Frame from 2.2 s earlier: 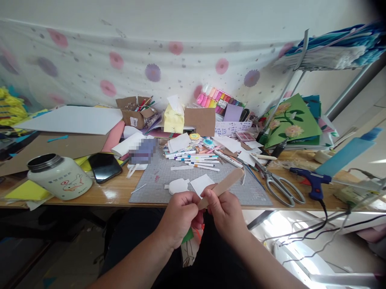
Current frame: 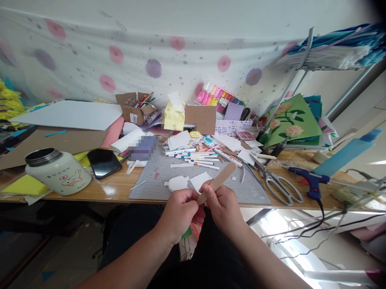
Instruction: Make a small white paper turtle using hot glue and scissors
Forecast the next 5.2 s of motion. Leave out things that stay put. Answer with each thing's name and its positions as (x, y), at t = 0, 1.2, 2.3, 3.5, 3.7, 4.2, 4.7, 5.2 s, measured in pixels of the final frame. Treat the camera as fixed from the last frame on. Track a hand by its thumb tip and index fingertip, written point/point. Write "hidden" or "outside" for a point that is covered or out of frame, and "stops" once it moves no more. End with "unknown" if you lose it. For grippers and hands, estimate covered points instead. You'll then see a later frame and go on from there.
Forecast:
pointed wooden craft stick: (217, 183) (216, 195) (218, 185) (234, 164) (241, 159) (258, 166) (250, 168) (268, 192)
left hand: (201, 205)/(205, 206) (200, 233)/(201, 236) (206, 220)/(212, 223) (214, 188)/(216, 191) (216, 174)/(217, 175) (225, 166)/(224, 171) (216, 166)/(215, 172) (227, 180)/(218, 183)
right hand: (204, 184)/(200, 195) (199, 202)/(202, 217) (206, 192)/(208, 207) (219, 167)/(219, 176) (225, 159)/(224, 163) (233, 164)/(231, 165) (230, 162)/(227, 166) (242, 190)/(237, 183)

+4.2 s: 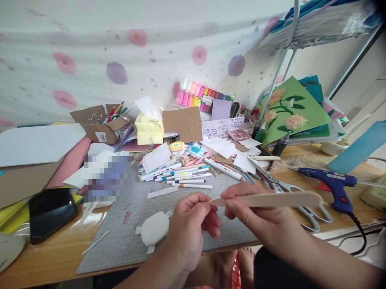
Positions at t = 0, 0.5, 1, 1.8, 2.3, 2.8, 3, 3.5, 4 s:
pointed wooden craft stick: (265, 201) (254, 214) outside (282, 270) (253, 246) (287, 284) (238, 212) (217, 165) (209, 166)
left hand: (214, 202)/(215, 209) (199, 211)/(198, 222) outside/(194, 285) (212, 252)/(206, 264) (192, 224)/(188, 234) (193, 274)/(196, 247) (199, 242)/(205, 249) (204, 193)/(205, 199) (198, 194)/(200, 200)
right hand: (226, 202)/(223, 203) (218, 211)/(215, 215) unknown

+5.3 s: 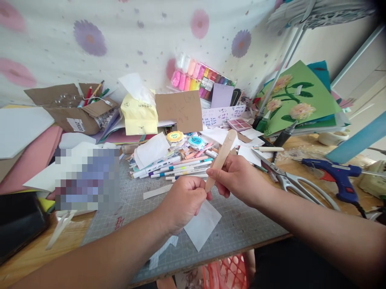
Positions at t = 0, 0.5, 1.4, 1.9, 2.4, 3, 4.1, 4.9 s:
pointed wooden craft stick: (221, 161) (221, 159) (220, 161) (220, 160) (223, 162) (226, 161) (286, 199) (300, 195)
left hand: (203, 196)/(210, 199) (201, 196)/(208, 197) (203, 195)/(209, 202) (203, 197)/(208, 199) (206, 200)/(211, 202) (209, 196)/(212, 202) (247, 253)/(253, 275) (274, 282)/(281, 286)
right hand: (209, 172)/(216, 185) (209, 171)/(217, 187) (208, 175)/(215, 184) (210, 174)/(215, 187) (211, 175)/(220, 187) (213, 170)/(221, 182) (287, 218)/(280, 233) (283, 205)/(287, 209)

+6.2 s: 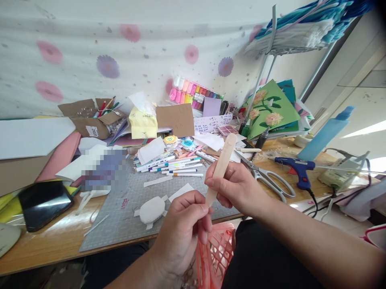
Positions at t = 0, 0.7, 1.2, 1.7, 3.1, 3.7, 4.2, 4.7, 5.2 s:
pointed wooden craft stick: (221, 170) (212, 173) (206, 174) (206, 174) (207, 175) (207, 176) (209, 176) (213, 175) (216, 178)
left hand: (209, 206)/(210, 214) (210, 204)/(217, 219) (205, 207)/(211, 217) (205, 210)/(213, 217) (209, 217)/(211, 220) (206, 211)/(208, 223) (206, 222)/(206, 223) (206, 211)/(209, 225) (208, 219)/(210, 225)
right hand: (205, 178)/(211, 183) (197, 183)/(208, 187) (190, 187)/(202, 190) (191, 184)/(202, 188) (193, 184)/(203, 188) (193, 186)/(203, 190) (195, 187)/(205, 191) (197, 189)/(204, 192) (201, 187)/(208, 192)

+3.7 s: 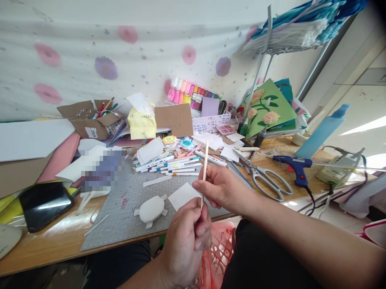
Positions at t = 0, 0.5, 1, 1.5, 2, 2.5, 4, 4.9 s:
pointed wooden craft stick: (204, 174) (206, 174) (210, 174) (213, 176) (222, 174) (212, 179) (207, 173) (208, 184)
left hand: (204, 209)/(206, 220) (204, 219)/(204, 221) (204, 209)/(207, 222) (206, 217)/(207, 222) (209, 211)/(214, 219) (201, 220)/(205, 224) (197, 210)/(203, 216) (195, 229)/(200, 230)
right hand: (191, 185)/(201, 189) (193, 185)/(202, 189) (195, 187)/(201, 190) (198, 186)/(205, 190) (206, 184)/(211, 189) (196, 187)/(201, 198) (182, 194)/(199, 193) (183, 200)/(199, 202)

